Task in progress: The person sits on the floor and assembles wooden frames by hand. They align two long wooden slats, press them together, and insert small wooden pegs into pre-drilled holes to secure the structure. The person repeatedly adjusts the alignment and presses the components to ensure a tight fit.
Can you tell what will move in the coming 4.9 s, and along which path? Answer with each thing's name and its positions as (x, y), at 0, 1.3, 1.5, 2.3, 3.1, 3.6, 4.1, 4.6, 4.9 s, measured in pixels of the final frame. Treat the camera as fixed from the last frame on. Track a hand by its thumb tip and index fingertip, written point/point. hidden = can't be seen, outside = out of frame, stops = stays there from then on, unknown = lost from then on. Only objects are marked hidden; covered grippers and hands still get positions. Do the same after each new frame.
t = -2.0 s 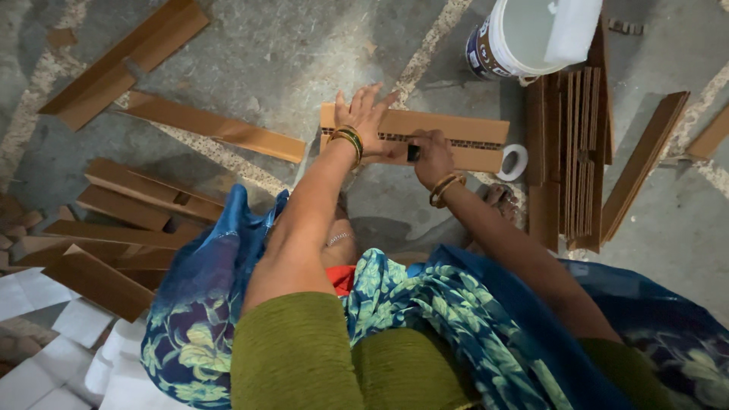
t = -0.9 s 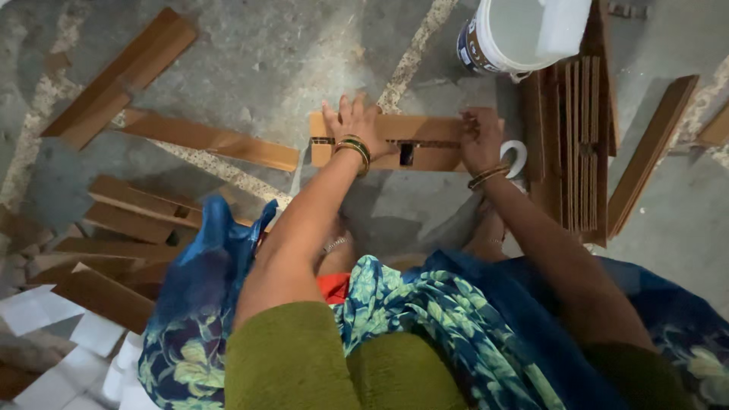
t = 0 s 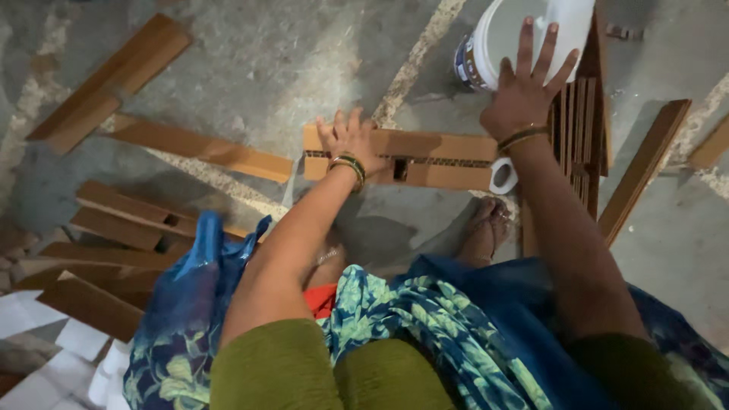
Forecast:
left hand: (389, 167)/(370, 123) (389, 157)/(371, 114) (391, 161)/(371, 119) (392, 159)/(370, 121) (390, 159)/(369, 119) (395, 166)/(370, 119) (410, 167)/(413, 130) (395, 157)/(370, 111) (394, 160)/(370, 114)
right hand: (504, 97)/(507, 77) (435, 169)/(421, 151) (431, 170)/(419, 149) (430, 169)/(414, 157) (412, 164)/(424, 113) (411, 167)/(419, 120) (408, 162)/(416, 124) (413, 158)/(435, 100) (414, 162)/(432, 105)

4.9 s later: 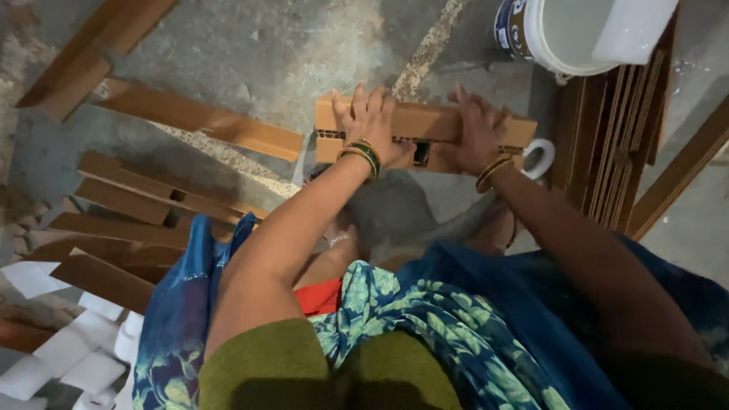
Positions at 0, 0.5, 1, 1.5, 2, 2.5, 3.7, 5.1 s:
left hand: (412, 151)/(389, 96) (410, 159)/(388, 105) (411, 147)/(389, 91) (368, 68)/(357, 73) (318, 75)/(314, 68) (366, 112)/(349, 77) (309, 79)/(305, 102) (440, 111)/(436, 80)
right hand: (434, 151)/(461, 88) (435, 157)/(459, 91) (434, 144)/(461, 81) (518, 127)/(523, 99) (538, 149)/(528, 140) (536, 148)/(529, 142) (554, 106)/(550, 115) (448, 117)/(458, 86)

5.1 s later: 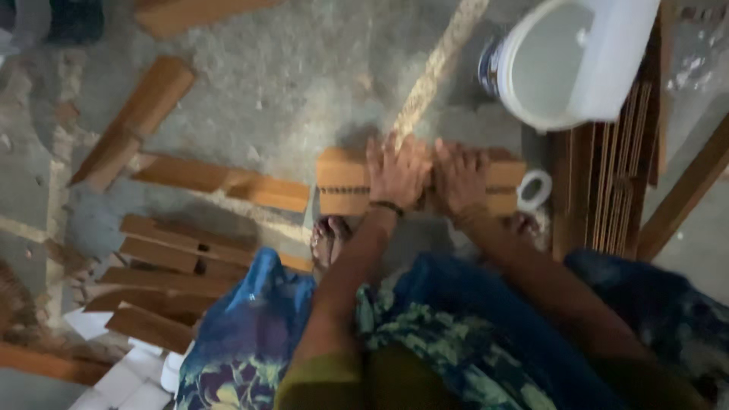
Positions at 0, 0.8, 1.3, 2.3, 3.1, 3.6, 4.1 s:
stack of notched brown cardboard strips: (419, 184) (462, 179) (460, 168) (461, 161) (459, 173) (442, 190) (448, 168)
left hand: (427, 160)/(421, 133) (428, 146)/(416, 128) (431, 147)/(420, 143) (494, 145)/(487, 132) (502, 168)/(505, 139) (496, 168)/(498, 146) (457, 159)/(459, 139)
right hand: (435, 166)/(441, 140) (445, 151)/(457, 122) (430, 161)/(435, 131) (492, 152)/(495, 131) (522, 162)/(533, 132) (508, 159)/(521, 132) (466, 156)/(465, 131)

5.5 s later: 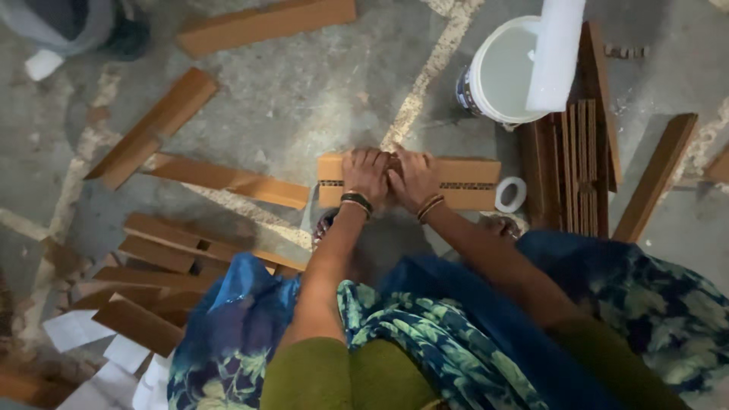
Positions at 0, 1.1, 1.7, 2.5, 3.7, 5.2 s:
stack of notched brown cardboard strips: (408, 183) (418, 189) (409, 203) (411, 197) (408, 200) (416, 198)
left hand: (386, 174)/(386, 154) (365, 155)/(358, 143) (416, 184)/(407, 173) (416, 177)/(407, 168) (409, 178)/(403, 159) (436, 206)/(413, 158)
right hand: (391, 175)/(396, 145) (390, 160)/(396, 134) (422, 187)/(434, 158) (424, 179)/(432, 151) (424, 183)/(428, 173) (458, 176)/(468, 155)

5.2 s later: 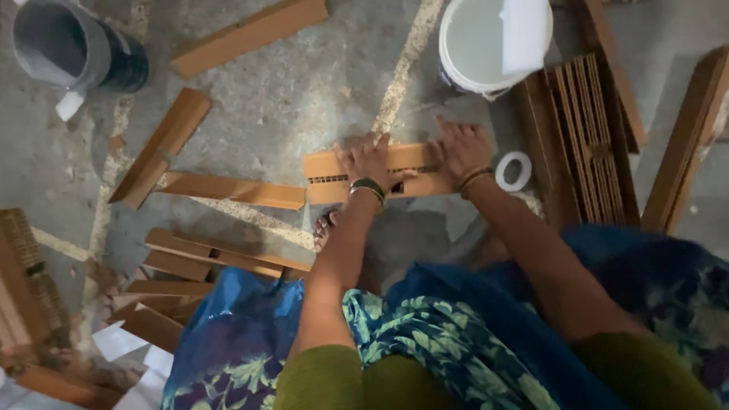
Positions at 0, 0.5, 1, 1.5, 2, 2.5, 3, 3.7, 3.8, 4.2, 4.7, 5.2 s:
stack of notched brown cardboard strips: (393, 172) (390, 174) (391, 175) (388, 176) (373, 163) (381, 154) (385, 155) (376, 164) (374, 158) (371, 159) (363, 170) (365, 148)
left hand: (415, 177)/(384, 132) (268, 138)/(277, 141) (290, 146)/(297, 149) (281, 159)/(287, 160) (283, 154)/(288, 166) (290, 148)/(296, 159) (283, 143)/(299, 144) (271, 125)/(274, 130) (286, 120)/(287, 135) (285, 124)/(289, 141) (328, 120)/(309, 110) (367, 114)/(362, 104)
right hand: (434, 142)/(439, 116) (435, 136)/(443, 113) (491, 112)/(499, 109) (509, 126)/(509, 122) (476, 140)/(485, 129) (486, 139)/(494, 130) (512, 124)/(511, 114) (497, 110)/(499, 119) (488, 103)/(491, 109) (484, 109)/(491, 110) (414, 142)/(409, 121) (387, 128)/(370, 97)

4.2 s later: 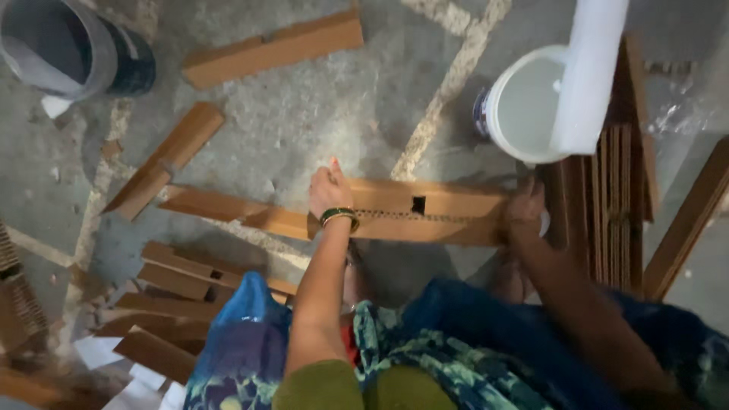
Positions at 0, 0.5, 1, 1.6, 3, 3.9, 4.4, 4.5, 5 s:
stack of notched brown cardboard strips: (419, 213) (418, 230) (421, 207) (428, 218) (423, 205) (423, 200) (421, 212) (417, 207) (415, 221)
left hand: (335, 162)/(333, 177) (381, 166)/(361, 151) (422, 168)/(416, 156) (422, 177)/(410, 169) (381, 163)/(370, 155) (340, 153)/(336, 166) (307, 143)/(324, 156) (303, 146)/(316, 151) (331, 175)/(325, 184)
right hand: (529, 177)/(531, 176) (466, 206)/(466, 185) (437, 184)/(428, 152) (432, 180)/(424, 150) (473, 182)/(483, 155) (520, 162)/(522, 160) (547, 184)/(537, 191) (550, 188)/(546, 183) (531, 188)/(530, 190)

